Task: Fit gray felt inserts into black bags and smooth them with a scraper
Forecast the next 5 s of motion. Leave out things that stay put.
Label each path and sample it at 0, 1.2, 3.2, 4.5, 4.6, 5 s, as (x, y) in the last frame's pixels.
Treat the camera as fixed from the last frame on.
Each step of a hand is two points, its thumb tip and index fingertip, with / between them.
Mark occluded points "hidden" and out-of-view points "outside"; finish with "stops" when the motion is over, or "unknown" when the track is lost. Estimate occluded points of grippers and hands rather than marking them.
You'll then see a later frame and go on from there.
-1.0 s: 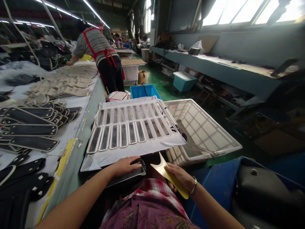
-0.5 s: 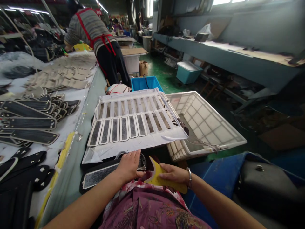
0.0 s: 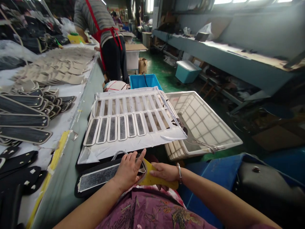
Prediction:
yellow plastic scraper: (155, 175) (144, 169) (141, 149) (132, 148) (145, 149) (150, 155)
black bag with wrapped handle: (109, 176) (104, 172) (104, 176) (102, 180) (104, 180) (106, 179)
left hand: (141, 172)/(145, 150) (131, 171)/(143, 154) (136, 173)/(132, 153) (136, 176)/(131, 156) stops
right hand: (149, 172)/(150, 174) (144, 168)/(139, 171) (135, 149)/(135, 152) (130, 152)/(131, 154) (135, 150)/(135, 152) (140, 155)/(140, 156)

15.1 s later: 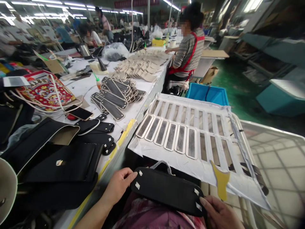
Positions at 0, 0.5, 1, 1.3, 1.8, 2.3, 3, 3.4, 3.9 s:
black bag with wrapped handle: (167, 173) (165, 172) (165, 171) (164, 171) (166, 172) (167, 176) (170, 181) (167, 176) (166, 173)
black oval base panel with white tabs: (167, 191) (167, 190) (167, 190) (166, 190) (166, 190) (161, 189) (166, 195) (163, 191) (169, 192)
left hand: (137, 172)/(133, 182) (137, 172)/(132, 181) (137, 174)/(132, 180) (137, 174)/(131, 179) (137, 176)/(128, 181) (197, 218)/(200, 186) (206, 216)/(201, 192) (193, 214)/(197, 187) (189, 219)/(188, 179)
right hand: (200, 198)/(204, 211) (199, 199)/(204, 212) (199, 198)/(204, 213) (199, 199)/(203, 212) (199, 198)/(205, 211) (205, 204)/(208, 213) (205, 203)/(209, 214) (204, 204)/(210, 210) (205, 199)/(206, 192)

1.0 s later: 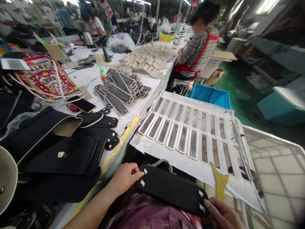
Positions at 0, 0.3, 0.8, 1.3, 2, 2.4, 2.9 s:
black bag with wrapped handle: (171, 171) (169, 171) (172, 172) (172, 175) (176, 181) (172, 176) (171, 173)
left hand: (143, 172)/(137, 178) (143, 172)/(136, 177) (142, 174)/(133, 178) (200, 218)/(205, 188) (210, 217)/(205, 194) (196, 214)/(202, 189) (193, 219)/(194, 180)
right hand: (205, 200)/(207, 214) (204, 200)/(207, 213) (204, 200)/(209, 212) (209, 206)/(212, 214) (209, 205)/(213, 215) (208, 205)/(213, 212) (209, 201)/(210, 193)

